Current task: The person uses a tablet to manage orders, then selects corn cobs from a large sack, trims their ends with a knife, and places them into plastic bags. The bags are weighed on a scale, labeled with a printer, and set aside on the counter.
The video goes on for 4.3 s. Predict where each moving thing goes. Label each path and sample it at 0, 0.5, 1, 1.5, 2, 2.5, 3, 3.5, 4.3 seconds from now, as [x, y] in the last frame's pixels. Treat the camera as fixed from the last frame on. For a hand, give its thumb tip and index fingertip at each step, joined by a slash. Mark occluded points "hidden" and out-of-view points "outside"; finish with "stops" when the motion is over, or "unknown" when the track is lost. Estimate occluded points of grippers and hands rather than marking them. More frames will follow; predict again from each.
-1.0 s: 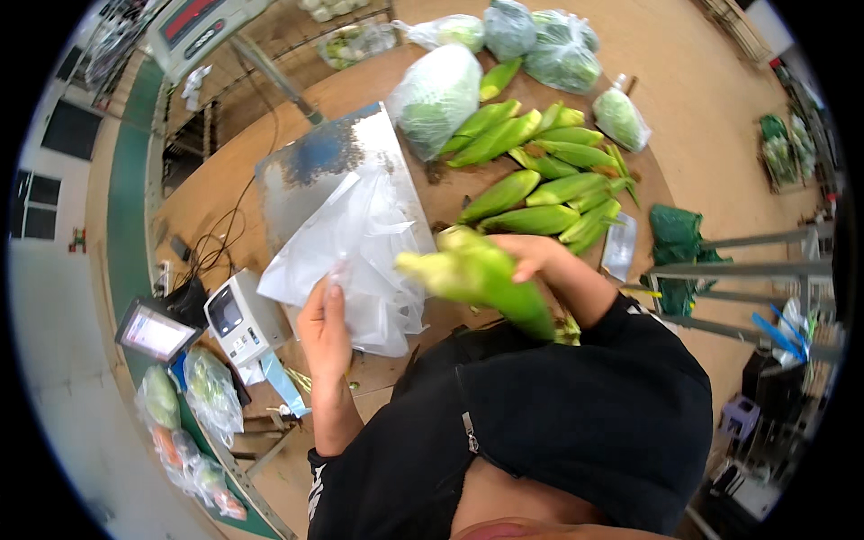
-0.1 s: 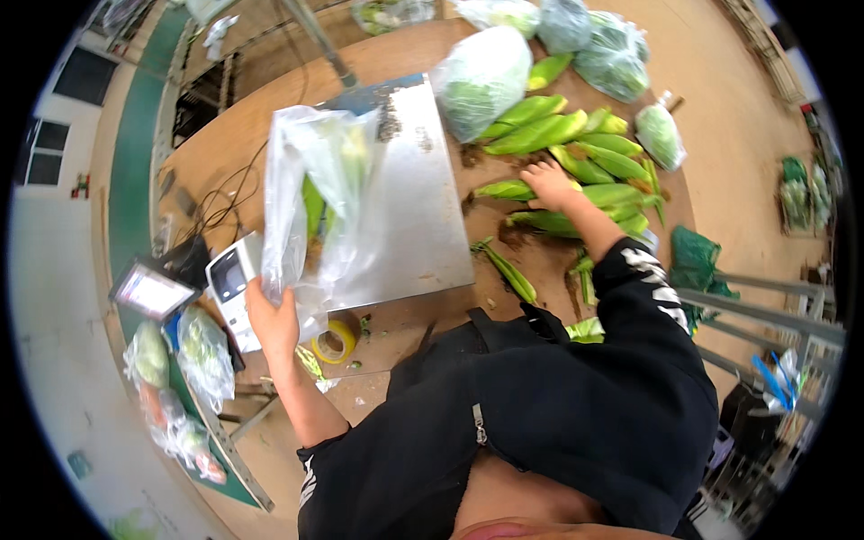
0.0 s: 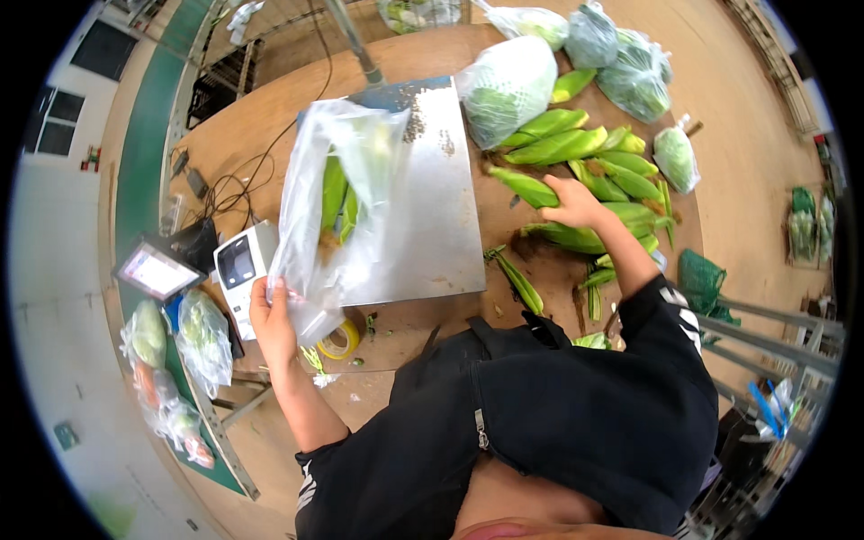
translucent plastic bag: [337, 209] [355, 223] [334, 226] [340, 217] [394, 194] [396, 214] [372, 200] [389, 193] [386, 193]
green corn cob: [527, 186] [370, 190] [345, 208] hidden hidden hidden hidden hidden hidden
green corn cob: [567, 236] [567, 236] [563, 237] [343, 200] [382, 189] [382, 189] hidden hidden hidden
green corn cob: [556, 146] [556, 146] [556, 146] [556, 146] [556, 148] [404, 256] hidden hidden hidden
green corn cob: [624, 213] [624, 213] [624, 213] [624, 213] [624, 213] [535, 214] [405, 237] stops
left hand: [282, 281]/[285, 277] [322, 297]/[297, 267] [322, 307]/[301, 278] [327, 322]/[297, 293] [330, 290]/[332, 274] [346, 308]/[331, 279] [320, 318]/[310, 283] [344, 307]/[319, 274] [322, 330]/[328, 298]
right hand: [544, 214]/[540, 189] [422, 211]/[421, 196] [543, 227]/[549, 197] [353, 179]/[370, 122] [562, 159]/[556, 141] [539, 234]/[514, 182] [419, 123]/[416, 100] [550, 146]/[543, 114] [589, 136]/[571, 113]

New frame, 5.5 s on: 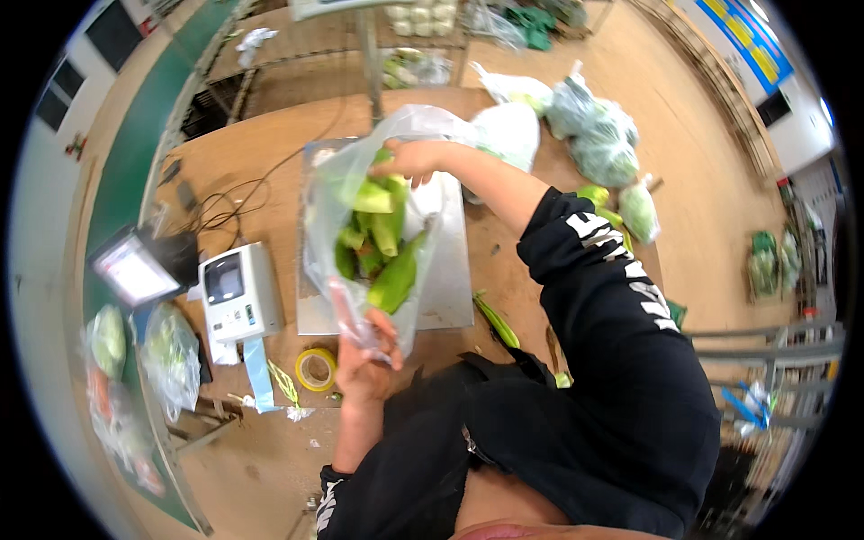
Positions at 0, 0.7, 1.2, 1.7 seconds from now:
translucent plastic bag: [378, 223] [404, 219] [393, 222] [391, 217]
green corn cob: hidden [556, 236] [543, 246] [473, 278]
left hand: [360, 348]/[333, 287] [339, 344]/[341, 310] [319, 321]/[336, 288] [368, 332]/[350, 279]
right hand: [376, 173]/[387, 171] [569, 233]/[573, 212] [549, 262]/[549, 235] [437, 261]/[434, 235]

